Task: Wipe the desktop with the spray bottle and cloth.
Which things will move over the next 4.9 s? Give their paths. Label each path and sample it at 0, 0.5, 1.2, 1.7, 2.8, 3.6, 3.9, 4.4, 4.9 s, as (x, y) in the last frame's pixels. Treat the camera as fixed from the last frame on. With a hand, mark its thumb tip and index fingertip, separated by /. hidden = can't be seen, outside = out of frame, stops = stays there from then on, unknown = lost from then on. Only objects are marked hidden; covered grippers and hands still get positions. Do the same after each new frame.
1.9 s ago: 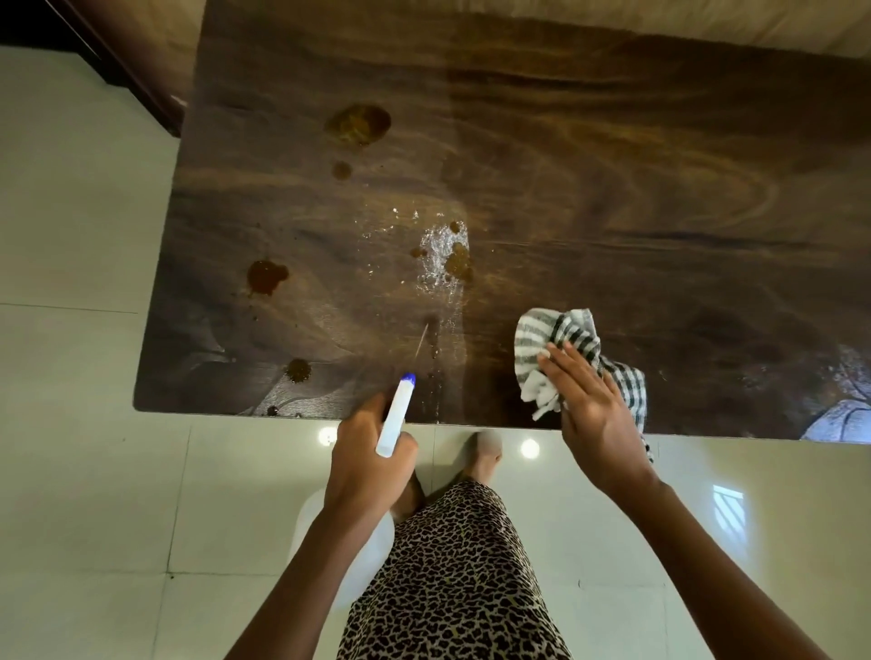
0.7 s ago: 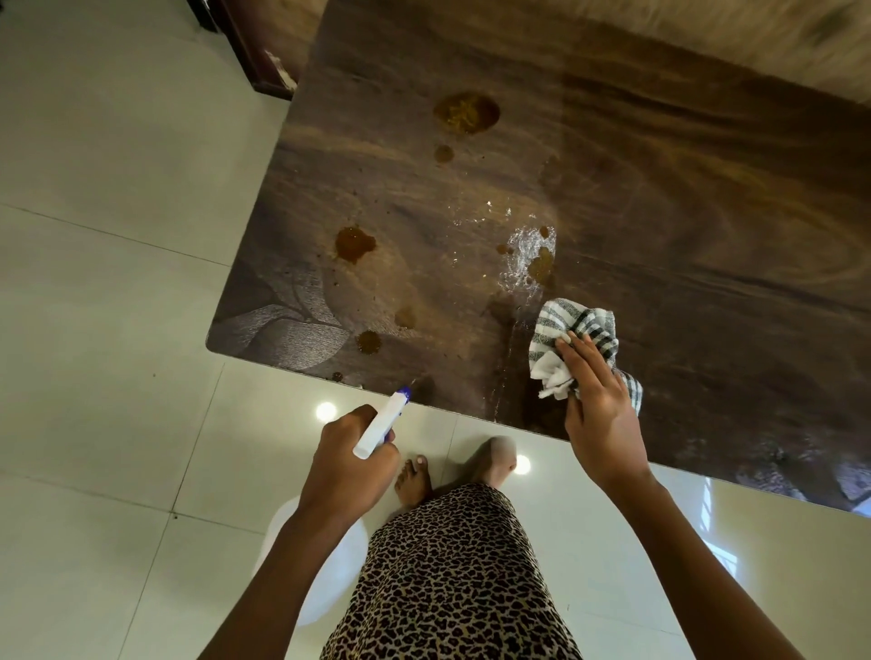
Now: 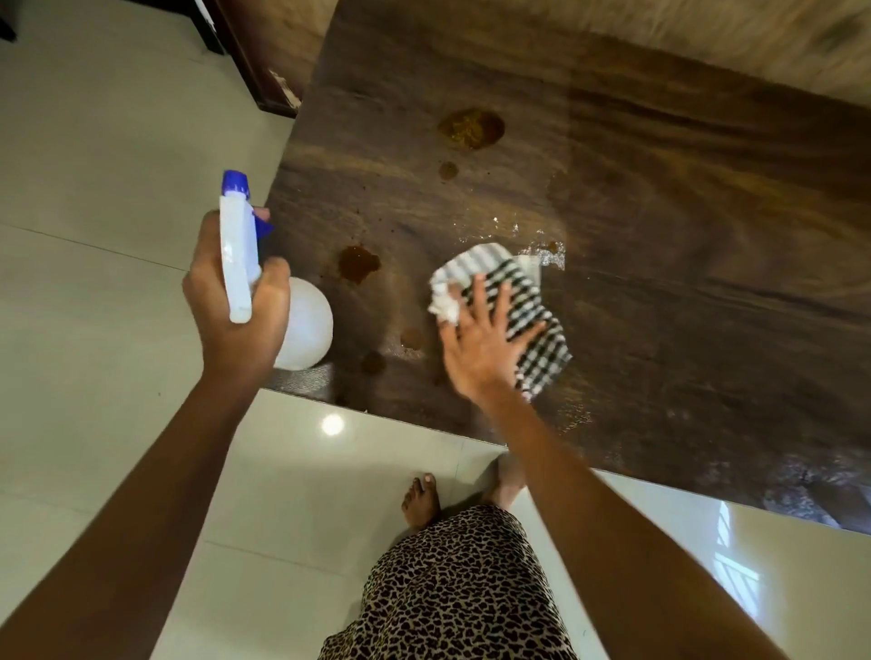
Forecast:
white spray bottle with blue nozzle: (272, 297) (275, 301) (274, 305) (275, 320) (271, 302) (281, 296) (326, 232) (439, 193) (424, 136)
black and white checkered cloth: (501, 316) (557, 345) (568, 258) (539, 317) (419, 394) (473, 362) (568, 233) (627, 172) (610, 137)
left hand: (279, 253)/(235, 209) (274, 264)/(240, 231) (274, 263)/(247, 245) (265, 279)/(263, 270) (272, 266)/(258, 239) (287, 258)/(279, 253) (382, 195)/(377, 183) (481, 160)/(495, 131) (464, 73)/(453, 55)
right hand: (444, 316)/(454, 275) (493, 344)/(508, 304) (514, 247)/(532, 216) (493, 329)/(493, 286) (379, 439)/(364, 386) (445, 394)/(436, 343) (552, 255)/(556, 212) (607, 210)/(614, 158) (588, 175)/(596, 120)

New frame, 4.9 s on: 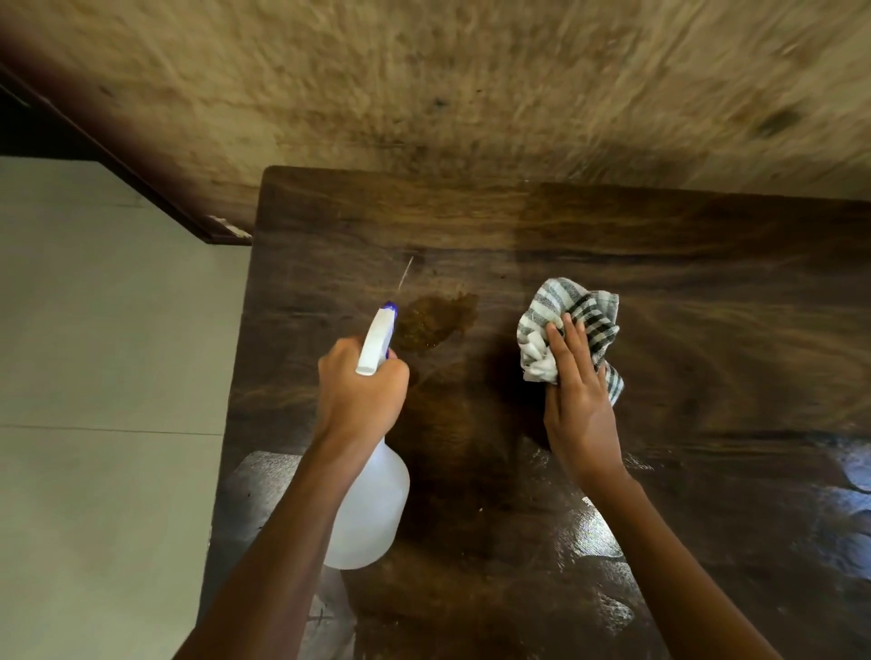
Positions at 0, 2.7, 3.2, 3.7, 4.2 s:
white spray bottle with blue nozzle: (370, 456) (315, 252) (311, 246) (289, 328) (291, 331)
black and white checkered cloth: (570, 337) (464, 295) (449, 215) (458, 330) (428, 271)
left hand: (401, 353)/(384, 351) (311, 224)/(299, 218) (315, 211)/(292, 188) (301, 300)/(271, 281) (297, 304)/(271, 292)
right hand: (555, 377)/(552, 323) (432, 331)/(421, 294) (406, 253)/(406, 215) (426, 372)/(409, 327) (389, 325)/(385, 283)

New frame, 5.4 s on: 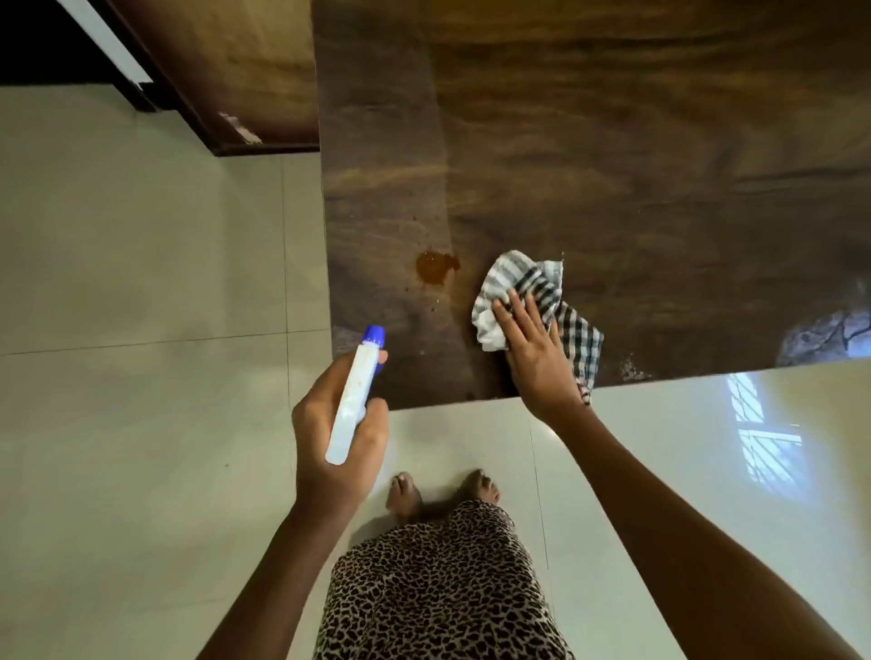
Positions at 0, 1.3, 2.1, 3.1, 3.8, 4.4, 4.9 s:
white spray bottle with blue nozzle: (350, 415) (325, 507) (344, 430) (189, 424) (257, 379) (213, 365) (303, 274)
black and white checkered cloth: (536, 318) (550, 359) (551, 323) (425, 373) (490, 319) (407, 334) (365, 198)
left hand: (372, 403)/(385, 361) (345, 413)/(345, 412) (368, 349)/(363, 344) (192, 401)/(173, 355) (259, 352)/(239, 317) (221, 343)/(204, 312) (303, 244)/(287, 218)
right hand: (510, 352)/(499, 305) (551, 407)/(533, 357) (550, 375)/(535, 315) (401, 431)/(383, 389) (453, 332)/(449, 295) (397, 372)/(370, 334) (335, 239)/(313, 203)

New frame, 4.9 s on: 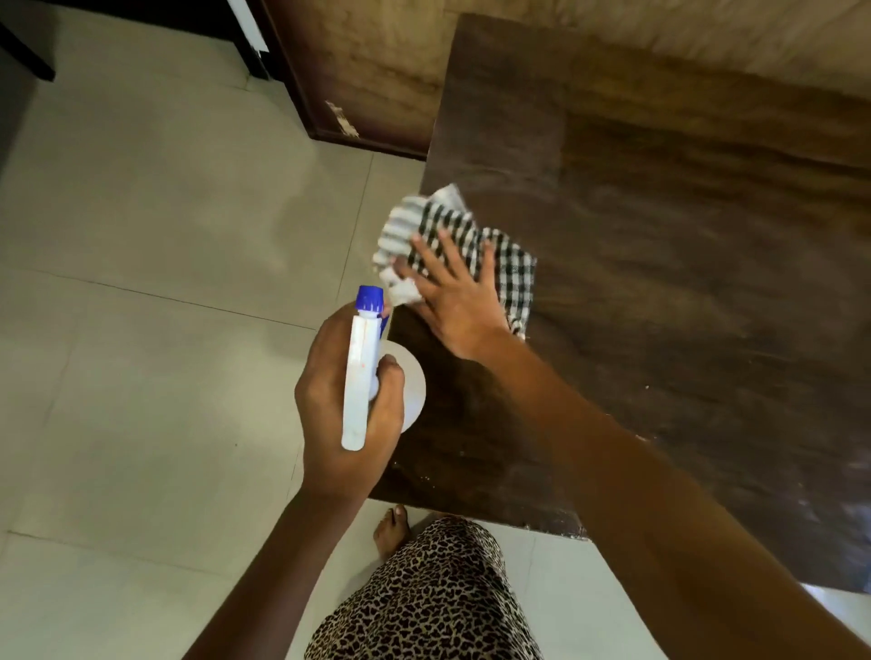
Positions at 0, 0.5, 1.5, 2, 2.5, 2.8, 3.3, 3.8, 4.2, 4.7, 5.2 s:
white spray bottle with blue nozzle: (376, 381) (387, 370) (375, 380) (326, 466) (197, 626) (208, 613) (228, 590) (344, 497) (429, 395) (427, 309) (394, 238)
black and white checkered cloth: (457, 261) (588, 233) (577, 398) (567, 372) (529, 478) (523, 444) (602, 468) (504, 417) (671, 285) (657, 230) (609, 181)
left hand: (386, 352)/(376, 308) (401, 350)/(391, 289) (389, 351)/(358, 317) (336, 446)/(312, 389) (208, 601)/(205, 535) (226, 589)/(216, 521) (249, 577)/(261, 521) (380, 453)/(388, 438) (479, 296)/(479, 289) (471, 218)/(468, 207) (442, 159)/(437, 141)
right hand: (412, 297)/(402, 252) (516, 230)/(532, 190) (540, 444)/(527, 392) (506, 370)/(523, 329) (507, 506)/(510, 458) (471, 446)/(486, 400) (553, 455)/(575, 414) (493, 439)/(456, 390) (654, 324)/(641, 270) (647, 273)/(637, 212) (598, 230)/(590, 168)

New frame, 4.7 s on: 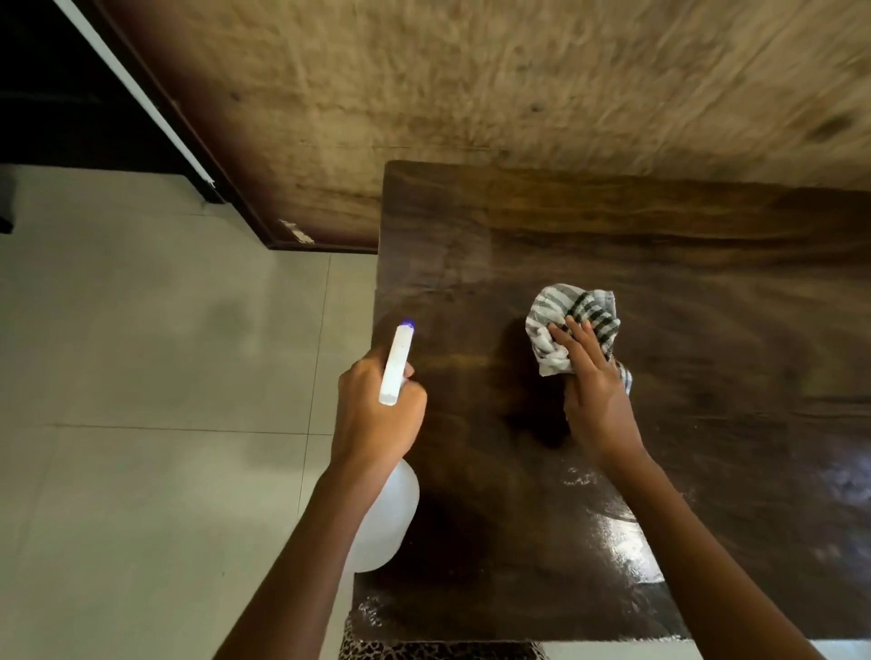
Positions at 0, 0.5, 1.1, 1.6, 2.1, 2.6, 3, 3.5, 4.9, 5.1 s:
white spray bottle with blue nozzle: (381, 460) (341, 392) (378, 318) (390, 296) (393, 292) (394, 289) (386, 298) (322, 452) (417, 271) (416, 279)
black and white checkered cloth: (576, 333) (525, 295) (540, 274) (462, 283) (420, 184) (447, 165) (456, 246) (408, 386) (562, 185) (551, 210)
left hand: (408, 366)/(404, 360) (376, 315)/(369, 304) (408, 269)/(385, 251) (396, 273)/(376, 251) (403, 278)/(381, 258) (397, 263)/(379, 268) (392, 283)/(374, 266) (334, 428)/(311, 399) (434, 257)/(403, 239) (432, 252)/(401, 247)
right hand: (576, 371)/(556, 321) (527, 338)/(509, 288) (535, 302)/(525, 262) (451, 317)/(430, 283) (386, 211)/(381, 180) (408, 188)/(405, 160) (435, 272)/(419, 236) (381, 435)/(360, 399) (519, 190)/(529, 180) (508, 227)/(513, 199)

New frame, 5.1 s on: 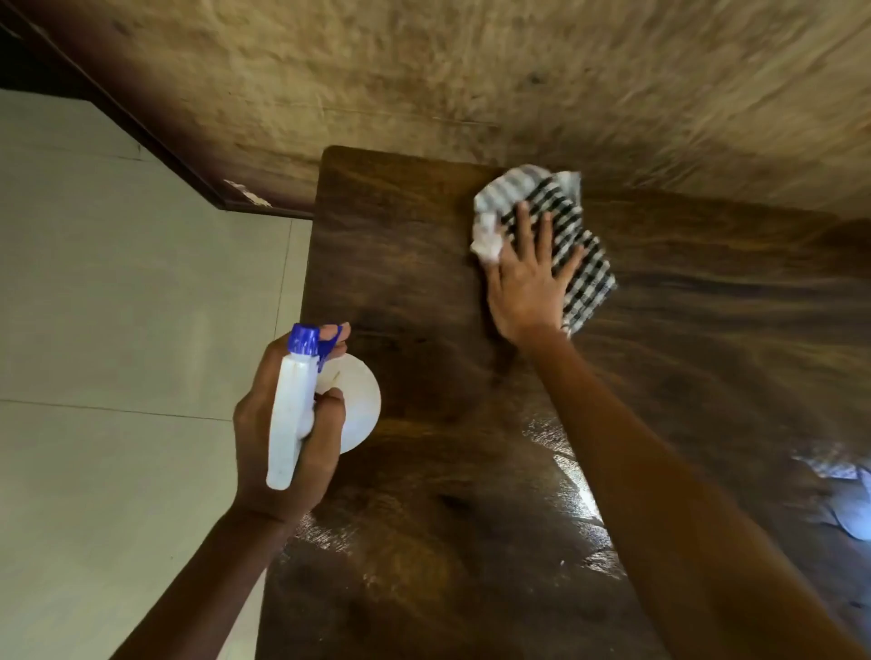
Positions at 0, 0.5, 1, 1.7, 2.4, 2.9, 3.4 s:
white spray bottle with blue nozzle: (317, 404) (328, 398) outside outside outside outside outside
black and white checkered cloth: (542, 245) (586, 268) (357, 461) (400, 587) (509, 584) (467, 610) outside
left hand: (344, 363)/(314, 328) (355, 363)/(322, 337) (198, 621)/(161, 560) outside outside outside/(286, 657) outside
right hand: (485, 257)/(496, 216) (527, 280)/(538, 238) (306, 518)/(287, 469) (331, 612)/(340, 558) (449, 541)/(477, 498) (398, 599)/(436, 543) outside

